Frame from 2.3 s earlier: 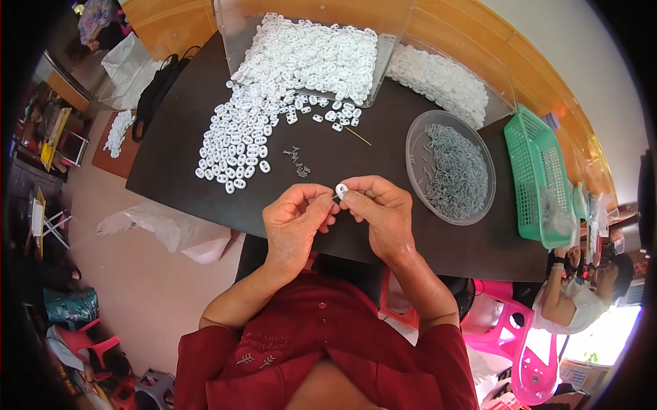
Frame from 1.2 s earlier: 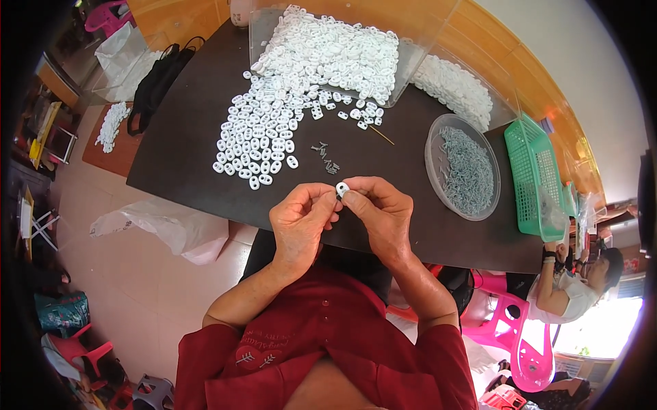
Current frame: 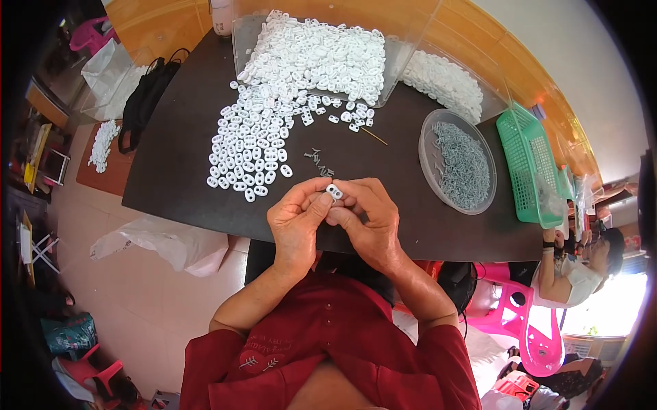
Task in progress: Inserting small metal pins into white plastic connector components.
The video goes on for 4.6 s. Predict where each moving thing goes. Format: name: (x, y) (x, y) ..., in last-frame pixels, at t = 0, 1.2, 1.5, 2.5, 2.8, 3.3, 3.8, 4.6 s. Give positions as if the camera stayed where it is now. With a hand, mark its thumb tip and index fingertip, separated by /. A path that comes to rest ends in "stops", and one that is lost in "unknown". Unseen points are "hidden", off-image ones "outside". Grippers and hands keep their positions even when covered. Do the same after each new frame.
white oval two-hole connector shell: (334, 191) (328, 192) (327, 192) (323, 194) (321, 193) (320, 195) stops
white plastic connector insert: (332, 199) (329, 201) (327, 201) (325, 203) (322, 202) (321, 203) stops
left hand: (327, 196)/(329, 182) (323, 198)/(326, 183) (321, 200)/(323, 180) (317, 198)/(320, 184) (315, 200)/(317, 182) (317, 201)/(317, 182) (313, 198)/(316, 186) (308, 200)/(313, 183)
right hand: (339, 209)/(338, 188) (332, 205)/(335, 184) (331, 205)/(332, 185) (328, 206)/(330, 187) (325, 208)/(329, 187) (323, 207)/(327, 187) (322, 208)/(326, 189) (318, 206)/(319, 184)

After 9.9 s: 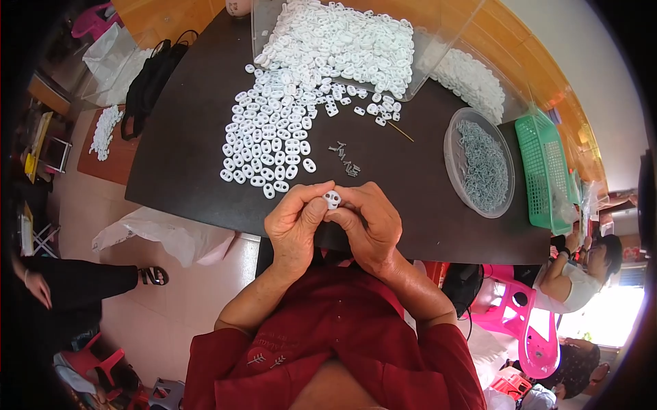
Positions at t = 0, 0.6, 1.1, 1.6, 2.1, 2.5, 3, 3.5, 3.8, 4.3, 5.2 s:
white oval two-hole connector shell: (332, 197) (337, 204) (346, 195) hidden hidden hidden hidden hidden hidden hidden hidden
white plastic connector insert: (333, 205) (337, 210) (345, 202) hidden hidden hidden hidden hidden hidden hidden hidden
small metal spring pin: hidden hidden hidden hidden hidden hidden hidden hidden (355, 144) (369, 142) (389, 153)
left hand: (322, 199)/(328, 184) (327, 204)/(333, 194) (332, 195)/(340, 182) (313, 192)/(313, 170) (318, 150)/(322, 142) (314, 143)/(318, 136) (338, 145)/(339, 139) (350, 141)/(346, 150) (354, 137)/(351, 147) (347, 152)/(348, 148) (358, 121)/(354, 122)
right hand: (333, 209)/(338, 192) (333, 211)/(345, 197) (343, 204)/(354, 189) (493, 86)/(494, 83) (392, 128)/(390, 122) (342, 144)/(344, 139) (352, 146)/(352, 145) (358, 146)/(358, 144) (364, 140)/(361, 142) (374, 141)/(375, 140) (394, 155)/(393, 146)

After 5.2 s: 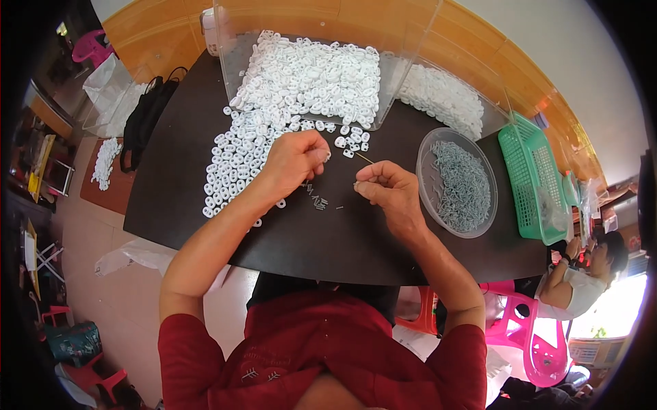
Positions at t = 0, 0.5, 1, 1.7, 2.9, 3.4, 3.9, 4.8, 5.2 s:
white plastic connector insert: (326, 156) (317, 201) (315, 210) (313, 210) (305, 207) (302, 205) (299, 205) (297, 210) (298, 212)
small metal spring pin: (355, 184) (328, 201) (324, 207) (318, 208) hidden hidden hidden (305, 206) (305, 208)
white oval two-hole connector shell: hidden (337, 143) (337, 143) (337, 143) (341, 142) (335, 145) (310, 192) (303, 199) (302, 203)
left hand: (326, 156)/(322, 156) (320, 197)/(322, 189) (320, 207)/(320, 206) (315, 213)/(314, 210) (305, 207)/(309, 200) (304, 205)/(308, 198) (300, 206)/(303, 197) (300, 212)/(301, 204) (300, 213)/(302, 205)
right hand: (359, 186)/(359, 177) (337, 204)/(337, 192) (333, 210)/(333, 197) (324, 212)/(324, 202) (351, 140)/(344, 134) (341, 144)/(339, 137) (322, 191)/(319, 182) (316, 198)/(315, 189) (317, 202)/(314, 192)

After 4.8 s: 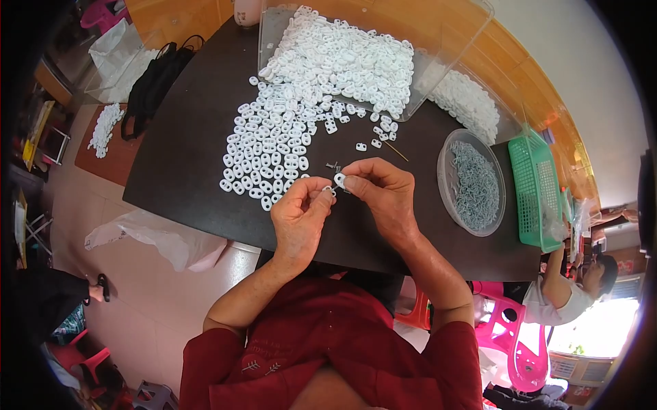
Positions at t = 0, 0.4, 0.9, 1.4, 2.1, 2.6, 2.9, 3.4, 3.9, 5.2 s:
white plastic connector insert: (328, 191) (329, 193) (330, 195) (337, 200) (337, 202) (337, 206) (337, 208) (340, 207) stops
white oval two-hole connector shell: (340, 180) (338, 184) (334, 188) (339, 192) (339, 195) (339, 198) (338, 200) (341, 199) (346, 200) (346, 203)
left hand: (330, 193)/(331, 185) (329, 195)/(331, 187) (332, 195)/(329, 177) (333, 201)/(337, 179) (334, 204)/(338, 182) (334, 205)/(338, 186) (335, 206)/(340, 188) (335, 202)/(341, 187) (338, 207)/(343, 189) (337, 207)/(342, 191)
right hand: (348, 181)/(347, 172) (348, 185)/(346, 175) (345, 189)/(341, 181) (350, 192)/(346, 186) (350, 194)/(345, 187) (349, 198)/(345, 192) (350, 202)/(345, 193) (343, 214)/(346, 192) stops

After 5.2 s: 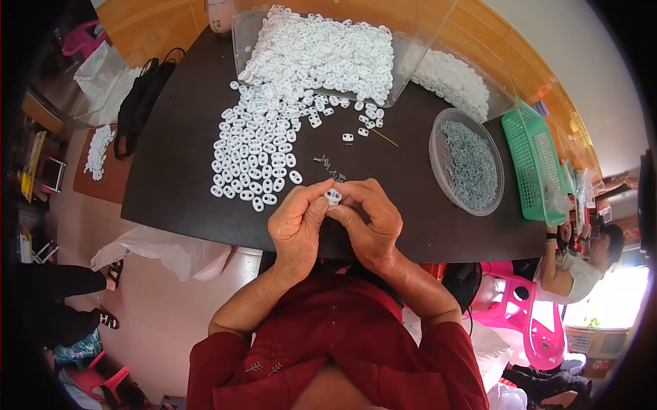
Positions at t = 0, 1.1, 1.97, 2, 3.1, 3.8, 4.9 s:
white plastic connector insert: (333, 202) (328, 208) (343, 216) (344, 215) hidden hidden hidden
white oval two-hole connector shell: (333, 195) (326, 201) (343, 212) (344, 211) hidden hidden hidden
white plastic connector insert: (348, 137) (348, 137) (348, 137) (348, 137) (348, 137) (347, 138) (324, 157)
left hand: (327, 201)/(330, 184) (319, 207)/(324, 187) (331, 217)/(338, 201) (329, 215)/(338, 200) (323, 140)/(327, 133) (341, 135)/(341, 129) (321, 159)/(316, 161)
right hand: (335, 206)/(339, 187) (325, 212)/(334, 192) (336, 217)/(350, 202) (339, 215)/(349, 202) (375, 130)/(372, 122) (352, 138)/(358, 136) (350, 150)/(354, 149)

